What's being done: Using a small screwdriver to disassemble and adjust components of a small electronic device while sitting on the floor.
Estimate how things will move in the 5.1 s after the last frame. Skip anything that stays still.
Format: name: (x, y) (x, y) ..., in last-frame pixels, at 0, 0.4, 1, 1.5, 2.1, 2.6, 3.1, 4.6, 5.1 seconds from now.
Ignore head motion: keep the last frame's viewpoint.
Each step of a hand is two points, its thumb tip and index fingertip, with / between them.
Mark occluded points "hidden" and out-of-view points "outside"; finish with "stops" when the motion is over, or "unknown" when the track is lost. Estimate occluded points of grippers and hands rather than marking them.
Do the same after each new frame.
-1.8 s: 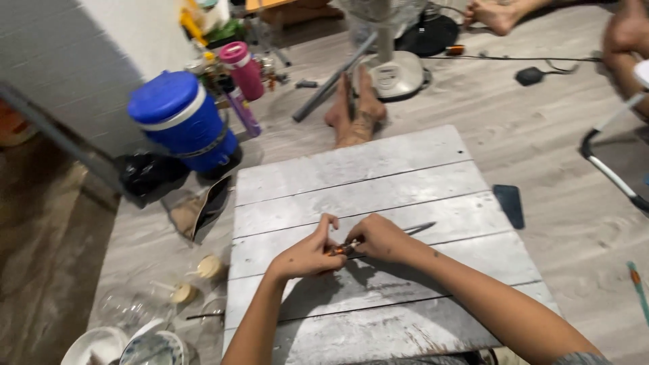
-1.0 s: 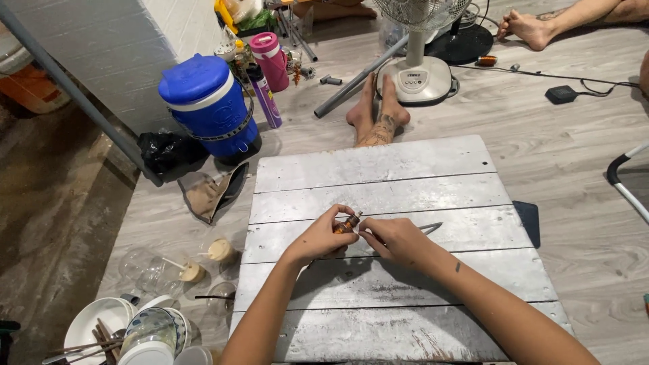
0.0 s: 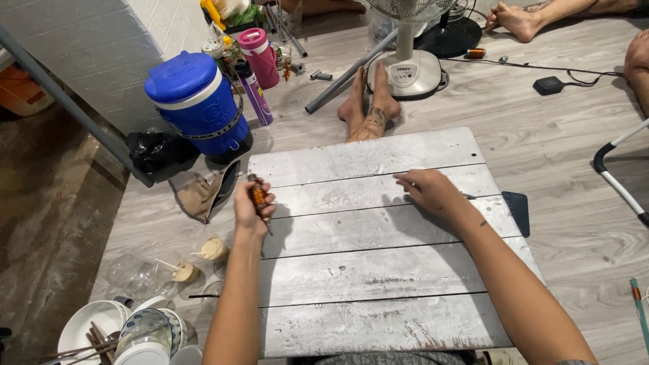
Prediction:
orange and black screwdriver: (259, 199) (233, 197) (302, 205) (333, 206) (352, 241) (344, 238) (332, 219) (341, 232) (354, 251)
thin metal rod with orange band: (467, 197) (474, 195) (455, 200) (446, 192) stops
left hand: (253, 178)/(259, 179) (222, 178)/(228, 177) (306, 190)/(313, 188) (341, 207)/(350, 206) (360, 254)/(353, 216) (353, 248)/(344, 212) (338, 228)/(325, 195) (353, 245)/(334, 214) (364, 264)/(350, 236)
right hand: (399, 183)/(396, 179) (420, 165)/(417, 165) (418, 185)/(412, 168) (348, 223)/(350, 217) (357, 229)/(359, 226) (351, 228)/(348, 227) (353, 228)/(356, 227) (360, 233)/(359, 233) (362, 233)/(357, 231)

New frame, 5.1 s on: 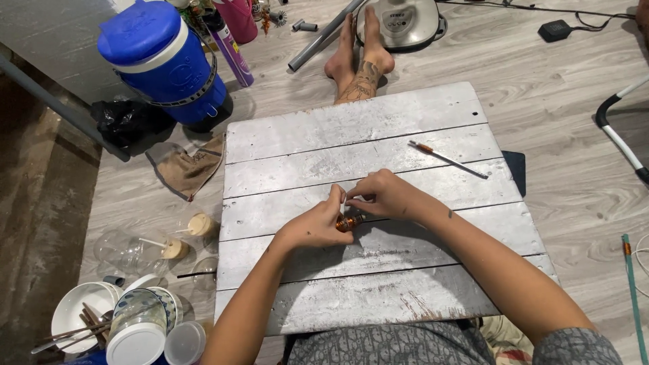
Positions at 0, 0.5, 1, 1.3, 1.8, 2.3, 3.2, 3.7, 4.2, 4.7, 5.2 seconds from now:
orange and black screwdriver: (346, 222) (327, 196) (329, 196) (340, 214) (327, 193) (329, 195) (329, 187) (336, 195) (359, 227) (321, 187) (333, 204)
left hand: (356, 235)/(342, 206) (342, 206)/(318, 178) (338, 206)/(319, 178) (351, 229)/(336, 195) (340, 204)/(319, 180) (338, 209)/(322, 177) (337, 198)/(318, 173) (351, 202)/(327, 177) (370, 242)/(355, 209) (329, 193)/(306, 170) (345, 217)/(326, 179)
right hand: (354, 203)/(349, 201) (348, 204)/(346, 204) (344, 200)/(346, 205) (349, 196)/(348, 192) (350, 201)/(345, 199) (353, 193)/(349, 194) (351, 199)/(354, 195) (356, 185)/(360, 197) (364, 197)/(363, 197) (352, 195)/(350, 192) (358, 192)/(362, 195)

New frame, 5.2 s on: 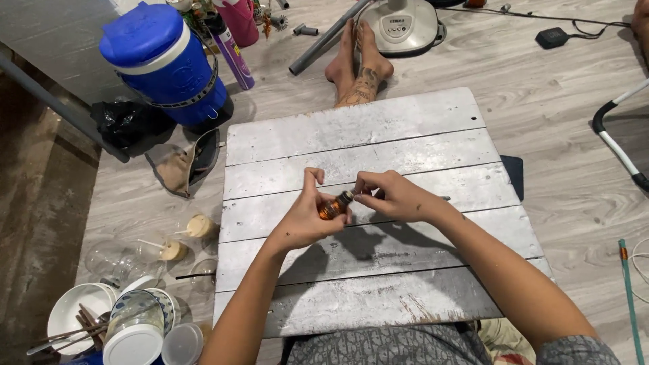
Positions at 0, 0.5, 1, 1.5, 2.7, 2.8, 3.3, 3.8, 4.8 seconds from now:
orange and black screwdriver: (334, 207) (339, 212) (319, 190) (299, 184) (327, 193) (333, 201) (335, 207) (324, 193) (324, 203)
left hand: (345, 220)/(327, 182) (355, 225)/(339, 180) (329, 193)/(318, 155) (305, 169)/(295, 146) (341, 202)/(328, 171) (346, 214)/(333, 177) (344, 218)/(334, 182) (333, 200)/(321, 166) (318, 202)/(325, 168)
right hand: (359, 194)/(363, 197) (354, 214)/(354, 214) (353, 201)/(346, 195) (364, 179)/(363, 179) (345, 192)/(347, 191) (349, 197)/(348, 197) (346, 195)/(347, 194) (348, 201)/(352, 202) (352, 196)/(353, 197)

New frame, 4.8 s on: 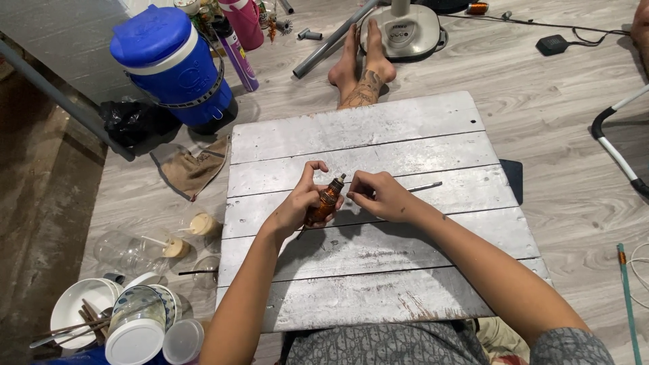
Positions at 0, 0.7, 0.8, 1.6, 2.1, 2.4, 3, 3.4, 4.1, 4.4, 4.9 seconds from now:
orange and black screwdriver: (324, 203) (325, 202) (326, 202) (329, 196) (335, 205) (344, 219) (347, 218) (342, 208) (336, 190) (336, 196) (323, 190)
thin metal rod with orange band: (413, 190) (413, 190) (413, 190) (413, 190) (413, 190) (413, 190) (413, 190) (413, 190) (413, 190) (413, 190) (377, 192)
left hand: (319, 202)/(326, 168) (320, 193)/(328, 168) (321, 199)/(329, 169) (329, 212)/(335, 175) (333, 219)/(348, 174) (339, 238)/(353, 190) (342, 234)/(349, 185) (347, 224)/(342, 175) (345, 201)/(330, 170) (341, 185)/(333, 168) (322, 172)/(333, 160)
right hand: (352, 196)/(353, 197) (351, 199)/(353, 196) (351, 199)/(353, 197) (355, 202)/(355, 201) (354, 204)/(352, 206) (357, 203)/(352, 204) (352, 200)/(344, 198) (348, 197)/(343, 194) (353, 185)/(353, 183) (354, 183)/(354, 181) (348, 194)/(345, 178)

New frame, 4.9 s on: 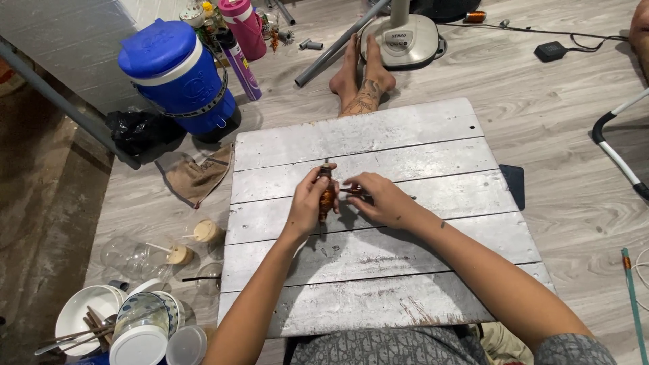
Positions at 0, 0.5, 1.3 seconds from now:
orange and black screwdriver: (326, 195) (271, 181) (290, 184)
thin metal rod with orange band: (377, 194) (391, 177) (451, 188)
left hand: (325, 177)/(336, 166) (258, 159)/(268, 155) (283, 162)/(293, 158)
right hand: (350, 199)/(347, 183) (372, 177)/(367, 170) (406, 157)/(398, 142)

